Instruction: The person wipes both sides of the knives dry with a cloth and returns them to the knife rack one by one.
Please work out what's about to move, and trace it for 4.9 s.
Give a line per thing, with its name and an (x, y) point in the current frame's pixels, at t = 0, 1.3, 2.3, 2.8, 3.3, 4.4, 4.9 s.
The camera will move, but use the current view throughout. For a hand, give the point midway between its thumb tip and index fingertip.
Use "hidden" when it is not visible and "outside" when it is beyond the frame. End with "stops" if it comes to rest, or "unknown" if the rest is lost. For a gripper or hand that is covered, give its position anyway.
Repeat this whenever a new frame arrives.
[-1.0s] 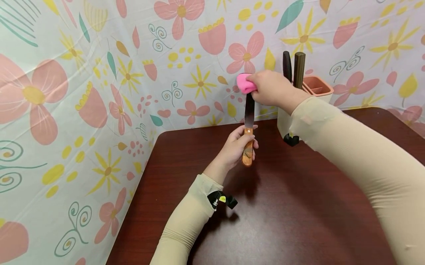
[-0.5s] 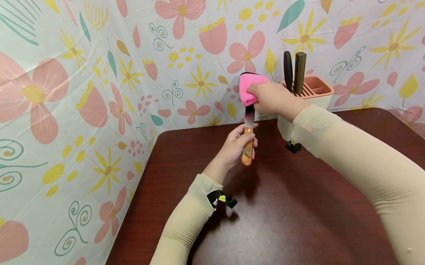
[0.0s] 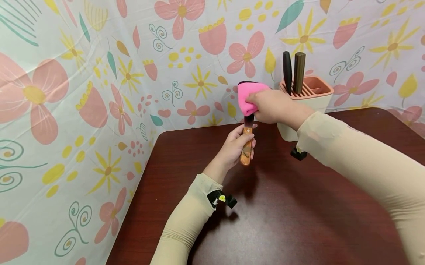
knife with orange wooden handle: (248, 125) (248, 139) (250, 125) (249, 125) (248, 125) (246, 137) (245, 129)
pink cloth with black trim: (250, 97) (248, 115) (259, 73) (252, 85) (251, 96) (249, 112) (255, 118)
left hand: (263, 131) (260, 133) (264, 130) (263, 129) (262, 130) (258, 131) (252, 128)
right hand: (260, 108) (262, 126) (272, 77) (261, 95) (261, 107) (259, 121) (267, 121)

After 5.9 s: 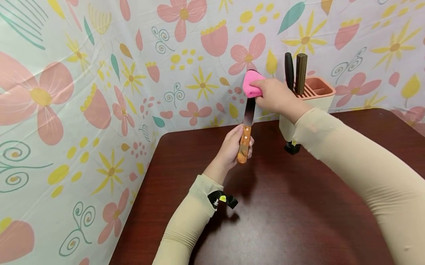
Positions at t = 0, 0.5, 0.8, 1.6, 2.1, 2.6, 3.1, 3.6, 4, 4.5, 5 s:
knife with orange wooden handle: (248, 123) (246, 122) (245, 128) (239, 104) (238, 113) (235, 121) (240, 123) (238, 102) (236, 112) (234, 119) (237, 123)
pink cloth with black trim: (252, 84) (248, 99) (249, 107) (246, 129) (245, 143) (255, 144) (256, 111) (243, 127) (243, 141) (246, 148) (278, 132)
left hand: (255, 126) (253, 125) (252, 127) (249, 124) (245, 127) (242, 123) (246, 126) (245, 124) (243, 127) (243, 124) (247, 127)
right hand: (263, 89) (258, 106) (259, 115) (252, 139) (253, 154) (269, 146) (267, 113) (248, 137) (249, 150) (257, 155) (292, 133)

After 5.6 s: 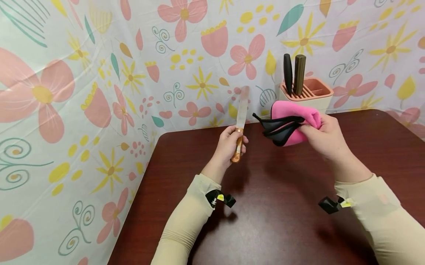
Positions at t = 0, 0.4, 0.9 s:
pink cloth with black trim: (292, 122) (298, 105) (256, 72)
right hand: (309, 125) (311, 109) (271, 74)

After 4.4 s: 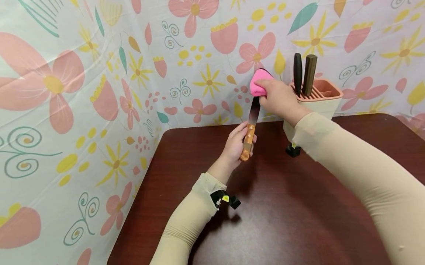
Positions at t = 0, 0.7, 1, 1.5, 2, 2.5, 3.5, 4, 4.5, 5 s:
knife with orange wooden handle: (252, 121) (251, 123) (248, 129) (245, 140) (244, 118) (245, 142) (244, 117) (243, 119) (254, 125) (257, 113)
pink cloth with black trim: (260, 82) (258, 100) (256, 109) (254, 120) (269, 123) (251, 120) (249, 145) (257, 144) (278, 124) (261, 140)
left hand: (256, 124) (255, 124) (254, 123) (252, 121) (248, 120) (253, 123) (249, 127) (247, 124) (259, 128) (263, 132)
right hand: (266, 89) (264, 109) (260, 118) (260, 129) (278, 121) (259, 126) (253, 156) (268, 150) (290, 128) (266, 150)

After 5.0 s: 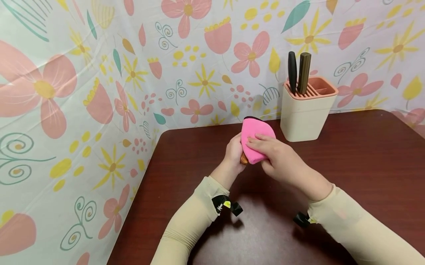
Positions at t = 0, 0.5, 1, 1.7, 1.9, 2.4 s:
knife with orange wooden handle: (252, 113) (245, 124) (239, 123) (240, 121) (238, 119) (247, 107)
pink cloth with black trim: (256, 139) (252, 153) (309, 171) (346, 171) stops
left hand: (259, 132) (251, 129) (248, 127) (246, 124) (243, 122) (243, 109)
right hand: (262, 149) (263, 162) (322, 173) (339, 179) (343, 153) (334, 94)

